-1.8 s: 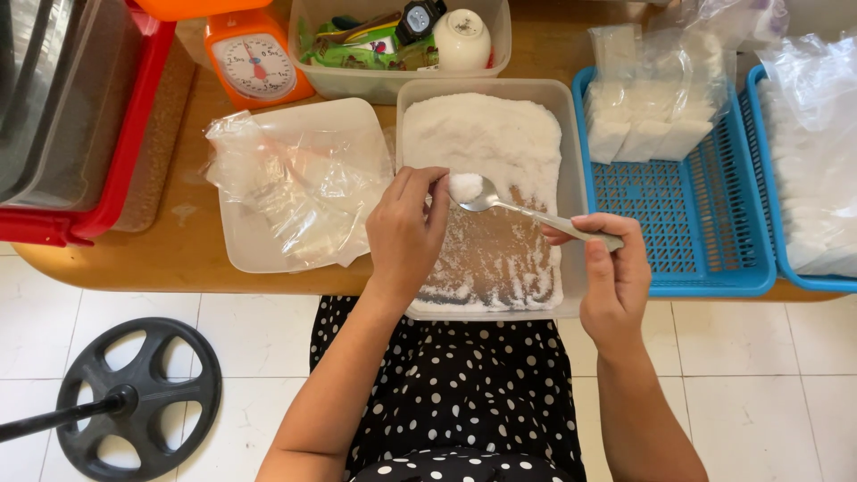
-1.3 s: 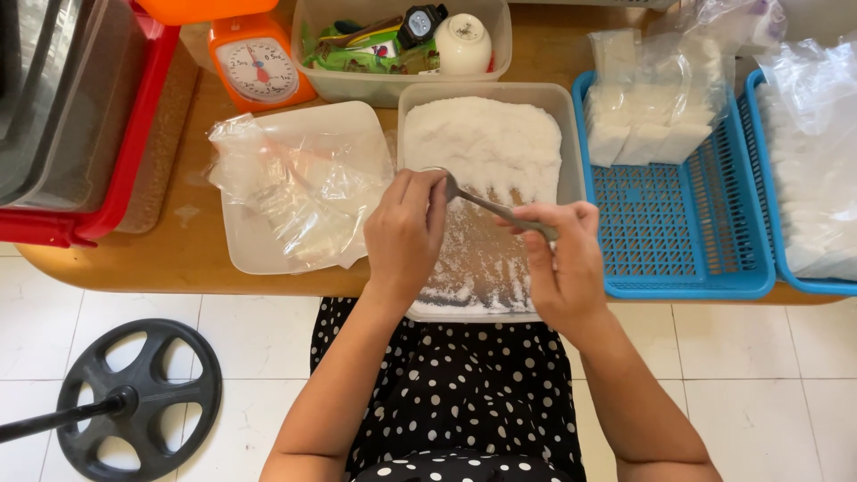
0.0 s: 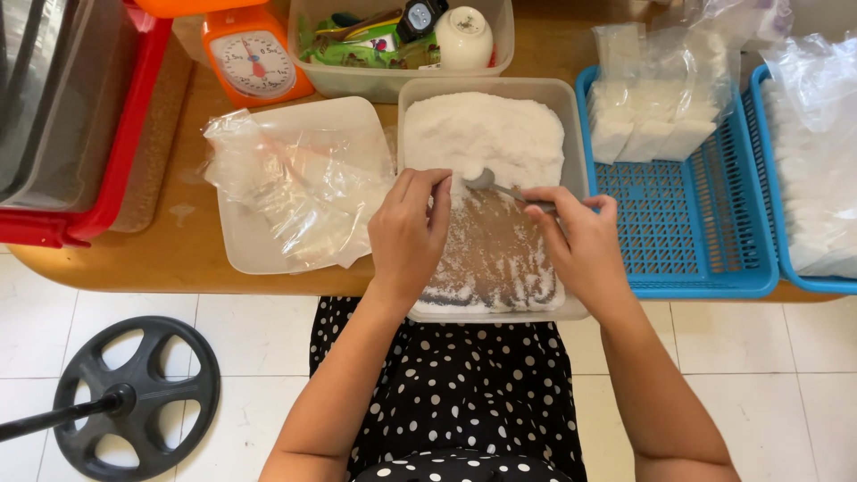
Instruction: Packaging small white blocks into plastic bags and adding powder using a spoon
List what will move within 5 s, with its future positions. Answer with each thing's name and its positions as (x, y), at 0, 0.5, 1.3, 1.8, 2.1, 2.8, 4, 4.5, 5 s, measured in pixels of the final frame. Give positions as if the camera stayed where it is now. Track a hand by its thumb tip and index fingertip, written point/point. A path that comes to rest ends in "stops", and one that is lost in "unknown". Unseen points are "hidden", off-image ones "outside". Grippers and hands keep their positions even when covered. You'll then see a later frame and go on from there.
metal spoon: (517, 194) (527, 188) (534, 214) (491, 210) (455, 202) (522, 248) (548, 215) (538, 216) (509, 214)
small clear plastic bag of white powder: (431, 201) (431, 202) (433, 202) (431, 198) (386, 197) (426, 198) (426, 202) (430, 202) (433, 202)
left hand: (445, 180)/(449, 178) (443, 179)/(447, 179) (445, 180)/(447, 176) (441, 179)/(443, 177) (399, 169)/(405, 165) (438, 180)/(442, 176) (437, 178)/(441, 176) (440, 181)/(444, 178) (445, 184)/(447, 180)
right hand: (530, 211)/(523, 202) (562, 203)/(547, 193) (598, 241)/(576, 223) (527, 235)/(511, 215) (499, 229)/(478, 218) (526, 263)/(518, 249) (616, 237)/(596, 221) (612, 237)/(594, 222) (560, 239)/(545, 223)

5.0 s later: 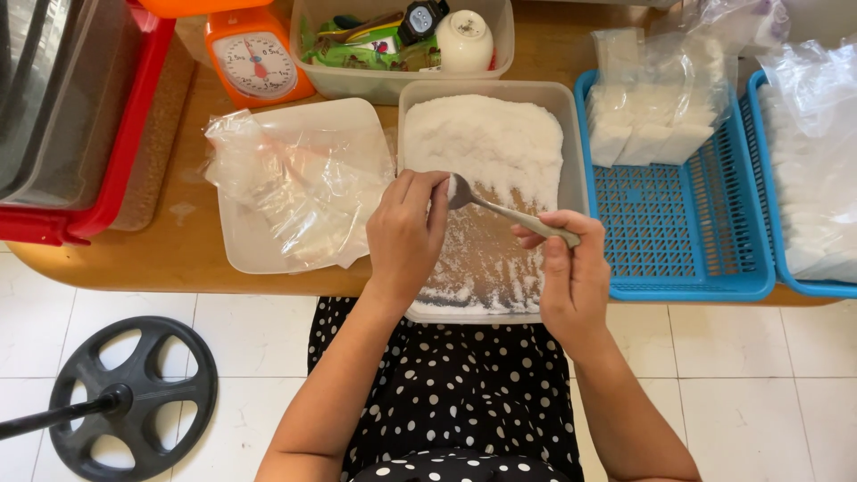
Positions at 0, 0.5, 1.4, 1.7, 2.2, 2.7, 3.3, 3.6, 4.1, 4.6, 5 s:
metal spoon: (506, 213) (460, 187) (578, 144) (578, 163) stops
small clear plastic bag of white powder: (431, 202) (371, 187) (377, 139) (471, 191) (520, 193) (497, 191) (483, 187) (505, 207) (528, 223) (505, 220) (518, 227)
left hand: (443, 184)/(445, 180) (376, 161)/(372, 131) (332, 44)/(319, 12) (452, 87)/(448, 38) (527, 215)/(486, 102) (514, 229)/(517, 213) (508, 236)/(506, 207) (512, 259)/(520, 226) (517, 277)/(527, 249) (502, 266)/(508, 242) (515, 272)/(523, 244)
right hand: (557, 239)/(542, 223) (516, 221)/(490, 210) (612, 153)/(589, 141) (503, 230)/(529, 142) (481, 254)/(476, 243) (479, 268)/(477, 269) (477, 271)/(484, 236) (584, 179)/(617, 99) (649, 136)/(635, 151) (495, 239)/(480, 185) (594, 135)/(532, 140)

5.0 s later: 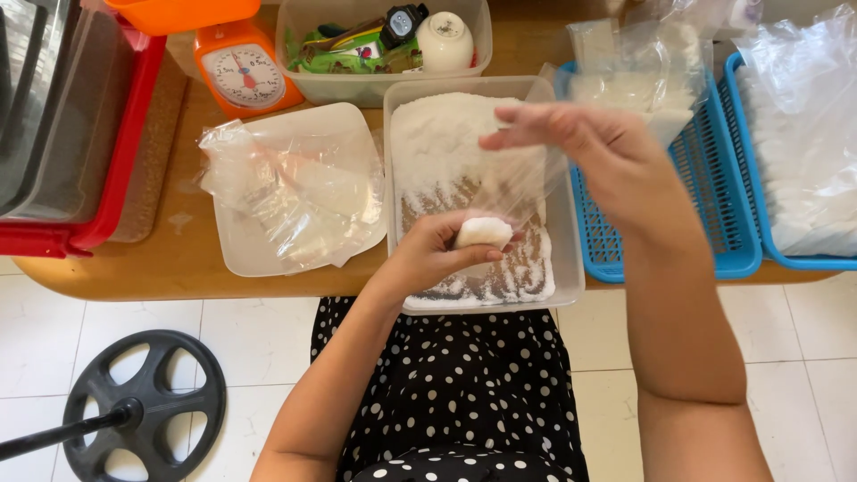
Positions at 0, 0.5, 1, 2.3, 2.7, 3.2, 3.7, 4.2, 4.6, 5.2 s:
small clear plastic bag of white powder: (499, 210) (460, 180) (485, 202) (427, 159) (413, 156) (413, 151) (418, 144) (417, 141) (419, 134) (415, 143)
left hand: (502, 256)/(509, 229) (483, 217)/(484, 192) (501, 269)/(506, 225) (425, 194)/(410, 203) (402, 179)/(369, 174) (388, 170)/(374, 152) (392, 162)/(374, 136) (394, 154)/(375, 120) (393, 152)/(379, 111) (386, 165)/(373, 139)
right hand: (558, 112)/(503, 122) (463, 264)/(477, 165) (470, 264)/(461, 283) (533, 65)/(507, 53) (488, 152)/(479, 136) (479, 146)/(483, 154) (478, 146)/(480, 151) (474, 147)/(478, 152) (471, 150)/(476, 155) (470, 156)/(476, 160)

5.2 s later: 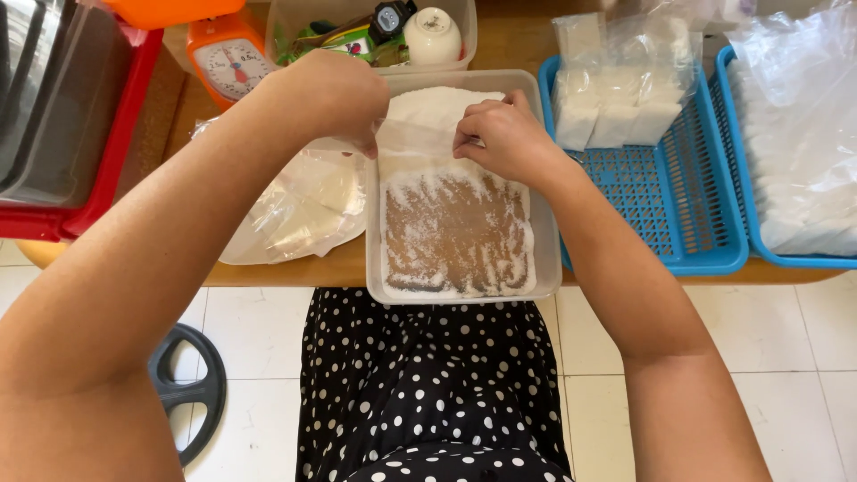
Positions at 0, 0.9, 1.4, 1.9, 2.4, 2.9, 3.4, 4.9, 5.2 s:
small clear plastic bag of white powder: (402, 138) (400, 137) (402, 135) (391, 139) (426, 155) (457, 152) (421, 125) (425, 133) (439, 147)
left hand: (370, 159)/(359, 133) (366, 154)/(349, 130) (367, 150)/(356, 120) (355, 155)/(341, 156) (442, 164)/(451, 155) (471, 192)/(480, 155) (444, 134)/(440, 93) (447, 147)/(450, 140) (450, 170)/(456, 164)
right hand: (458, 151)/(464, 156) (456, 152)/(462, 157) (455, 153)/(462, 159) (457, 141)/(459, 146) (498, 57)/(478, 57) (504, 54)/(501, 56) (431, 200)/(430, 182) (425, 188)/(435, 210) (449, 143)/(417, 119)

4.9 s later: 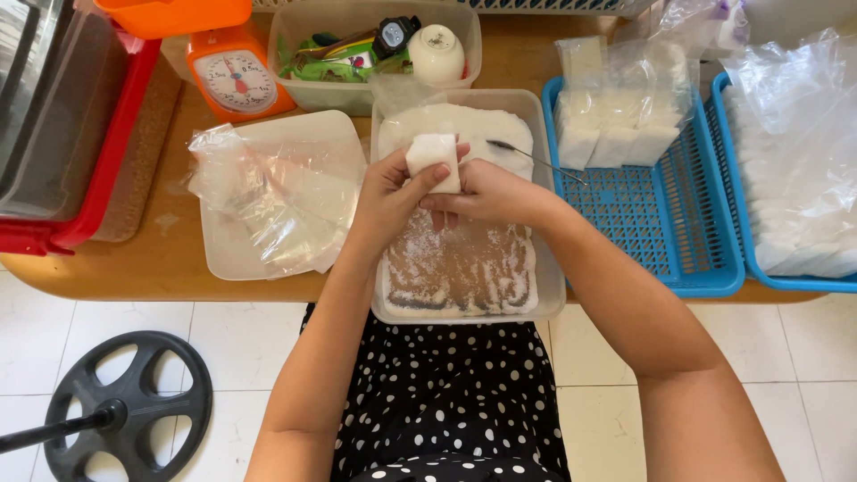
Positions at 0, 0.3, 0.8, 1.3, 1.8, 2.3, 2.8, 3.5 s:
small clear plastic bag of white powder: (428, 151) (443, 165) (462, 182) (411, 154) (402, 161) (409, 150) stops
left hand: (453, 167)/(455, 160) (453, 188)/(458, 182) (474, 207)/(476, 206) (408, 183)/(361, 176) (372, 180)/(350, 168) (373, 165)/(349, 151) (372, 159)/(352, 133) (367, 157)/(348, 133)
right hand: (426, 205)/(435, 227) (455, 164)/(421, 137) (519, 84)/(480, 74) (494, 116)/(506, 47) (472, 161)/(469, 154) (473, 160)/(484, 162) (471, 155)/(477, 161) (470, 165)/(476, 169)

